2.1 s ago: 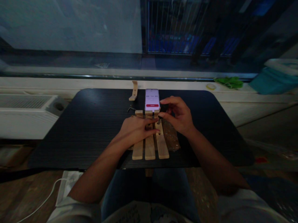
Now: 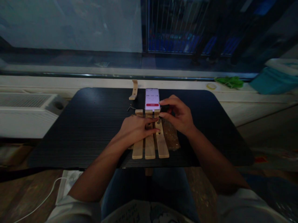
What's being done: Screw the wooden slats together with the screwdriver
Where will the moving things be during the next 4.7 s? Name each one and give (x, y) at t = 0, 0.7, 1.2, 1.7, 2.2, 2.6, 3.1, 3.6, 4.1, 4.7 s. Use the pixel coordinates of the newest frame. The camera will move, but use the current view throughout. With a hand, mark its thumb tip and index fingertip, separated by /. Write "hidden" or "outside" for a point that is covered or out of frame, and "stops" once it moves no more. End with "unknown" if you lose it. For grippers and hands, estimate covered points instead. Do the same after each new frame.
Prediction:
right hand: (159, 115)/(157, 105) (163, 113)/(160, 103) (160, 114)/(160, 105) (159, 115)/(159, 106) (163, 113)/(157, 102) (160, 114)/(158, 102) (159, 114)/(159, 105) (159, 114)/(160, 103) (164, 112)/(156, 101) (161, 114)/(159, 103)

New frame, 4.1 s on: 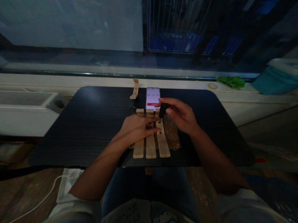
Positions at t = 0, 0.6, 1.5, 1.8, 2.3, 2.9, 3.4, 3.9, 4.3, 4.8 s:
right hand: (166, 111)/(158, 100) (162, 113)/(160, 102) (166, 112)/(160, 100) (164, 112)/(160, 99) (161, 112)/(160, 102) (161, 114)/(161, 103) (165, 113)/(159, 100) (162, 113)/(160, 101) (161, 113)/(162, 103) (160, 114)/(160, 103)

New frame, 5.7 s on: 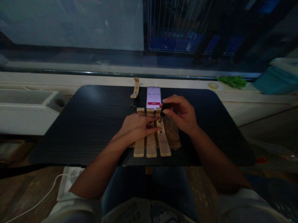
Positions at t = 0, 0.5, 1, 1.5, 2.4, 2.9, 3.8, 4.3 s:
right hand: (163, 112)/(162, 103) (161, 113)/(162, 103) (166, 111)/(158, 98) (164, 111)/(162, 99) (160, 112)/(162, 100) (169, 111)/(161, 99) (163, 110)/(165, 99) (163, 111)/(161, 100)

